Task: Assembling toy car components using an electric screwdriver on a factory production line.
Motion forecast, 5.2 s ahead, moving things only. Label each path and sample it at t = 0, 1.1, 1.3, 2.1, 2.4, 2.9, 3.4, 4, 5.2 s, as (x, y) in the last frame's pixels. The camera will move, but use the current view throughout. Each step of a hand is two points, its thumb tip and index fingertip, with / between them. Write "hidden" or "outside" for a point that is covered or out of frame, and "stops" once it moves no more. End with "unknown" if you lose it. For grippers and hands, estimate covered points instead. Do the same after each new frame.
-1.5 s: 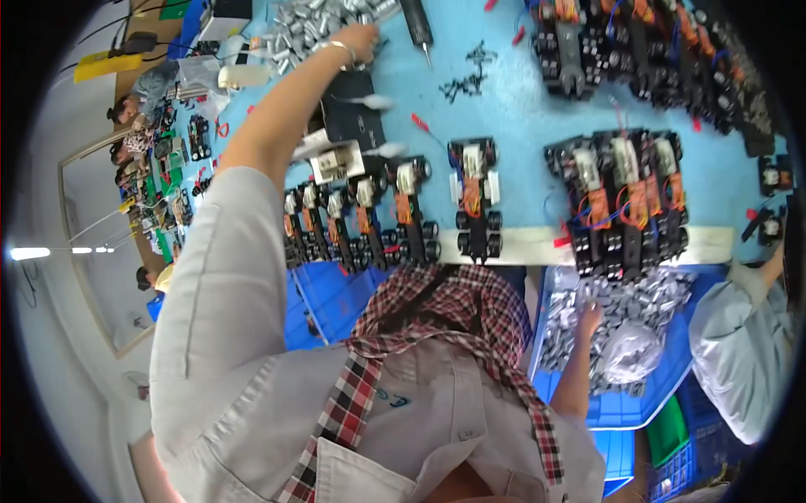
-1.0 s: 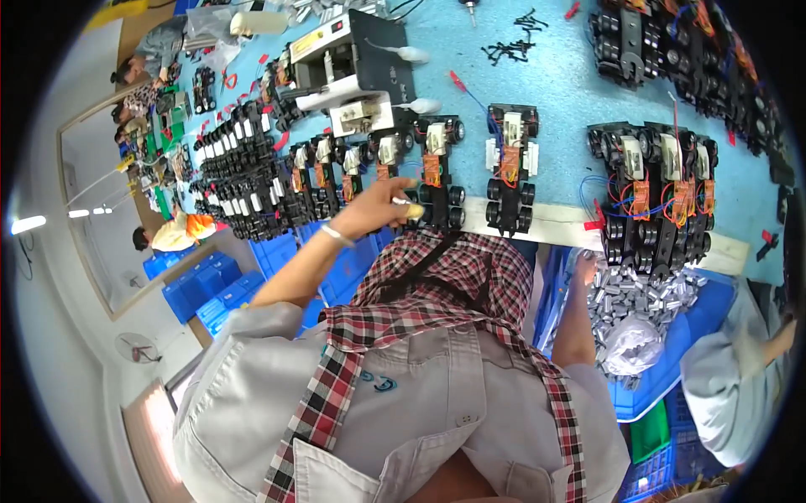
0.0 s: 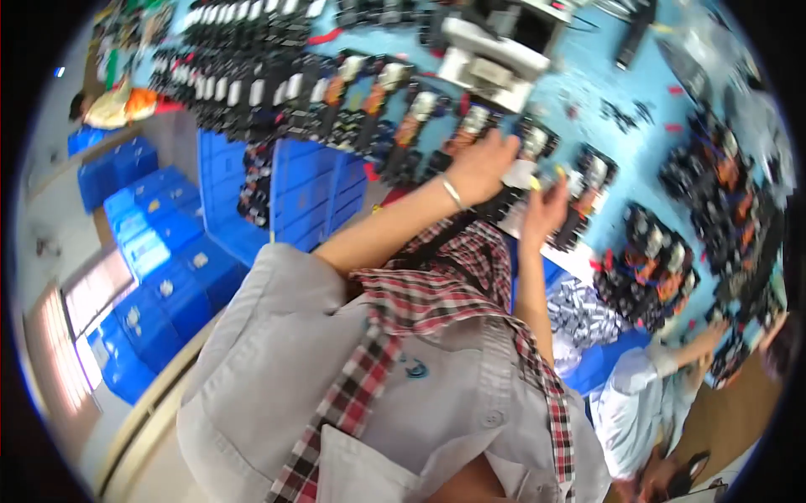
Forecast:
black toy truck chassis with orange circuit board: (523, 163) (523, 163) (523, 163) (523, 173) (521, 168) (533, 172) (536, 179) stops
black toy truck chassis with orange circuit board: (463, 136) (463, 136) (463, 136) (463, 136) (463, 136) (463, 136) (463, 136) (463, 136) (464, 153)
small silver plastic fuel tank: hidden hidden (510, 148) (509, 149) (510, 149) (516, 155) (524, 164) stops
small silver plastic fuel tank: (520, 176) (520, 193) (514, 270) (541, 171) (539, 169) (548, 176) (557, 179) stops
small silver plastic fuel tank: hidden hidden hidden hidden hidden hidden hidden (450, 92) (447, 139)
small silver plastic fuel tank: hidden hidden hidden hidden hidden hidden hidden (553, 303) (489, 153)
left hand: (496, 166)/(507, 148) (500, 159)/(508, 133) (502, 154)/(512, 130) (509, 156)/(516, 146) (508, 162)/(516, 156) (528, 181)/(535, 137) outside (447, 74)/(449, 53) (444, 147)/(448, 126)
right hand: (539, 181)/(556, 168) (528, 205)/(533, 186) (521, 277)/(521, 265) (529, 179)/(539, 163) (526, 184)/(537, 170) (570, 262)/(578, 253) (549, 271)/(543, 268) (537, 304)/(549, 297) (488, 162)/(497, 150)

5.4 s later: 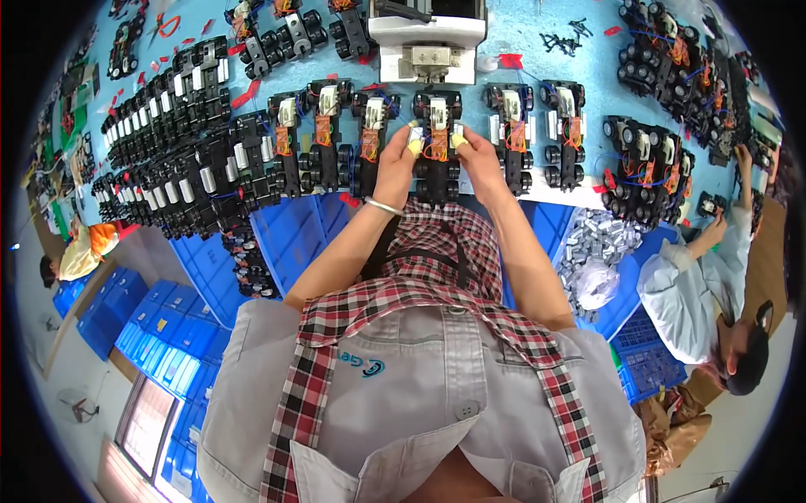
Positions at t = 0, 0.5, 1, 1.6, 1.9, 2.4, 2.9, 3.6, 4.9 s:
black toy truck chassis with orange circuit board: (437, 146) (440, 152) (441, 150) (464, 145) stops
black toy truck chassis with orange circuit board: (370, 143) (370, 143) (370, 143) (370, 143) (370, 143) (370, 143) (370, 143) (370, 143) (400, 154)
small silver plastic fuel tank: (416, 136) (419, 139) (423, 136) hidden hidden hidden hidden (443, 136) (443, 136)
small silver plastic fuel tank: (458, 133) (460, 140) (462, 137) (482, 139) stops
small silver plastic fuel tank: hidden hidden hidden hidden hidden hidden hidden (393, 157) (420, 143)
left hand: (415, 145)/(414, 126) (423, 146)/(427, 134) (422, 146)/(425, 134) (399, 120)/(390, 98) outside outside outside (360, 166)/(359, 142) (373, 158)/(385, 151)
right hand: (454, 143)/(450, 128) (457, 148)/(457, 133) (452, 149)/(456, 133) (539, 260)/(548, 249) (542, 246)/(546, 235) (526, 233)/(534, 234) (517, 254)/(522, 249) (406, 163)/(408, 139) (427, 147)/(434, 122)

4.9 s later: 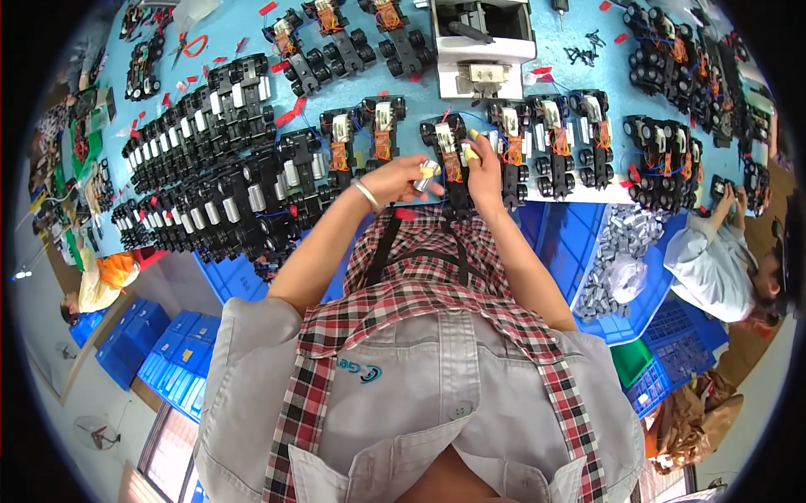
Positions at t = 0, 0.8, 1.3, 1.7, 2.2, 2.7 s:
black toy truck chassis with orange circuit board: (451, 163) (452, 165) (456, 169) (454, 166) (466, 142) (466, 142)
left hand: (430, 168)/(437, 162) (428, 186)/(426, 166) (441, 169)/(435, 158) (440, 164)/(434, 152) (488, 188)/(499, 171) (518, 136)/(528, 127)
right hand: (473, 156)/(477, 133) (474, 158)/(477, 136) (478, 161)/(476, 141) (478, 160)/(478, 140) (519, 200)/(509, 182) (601, 240)/(598, 235)

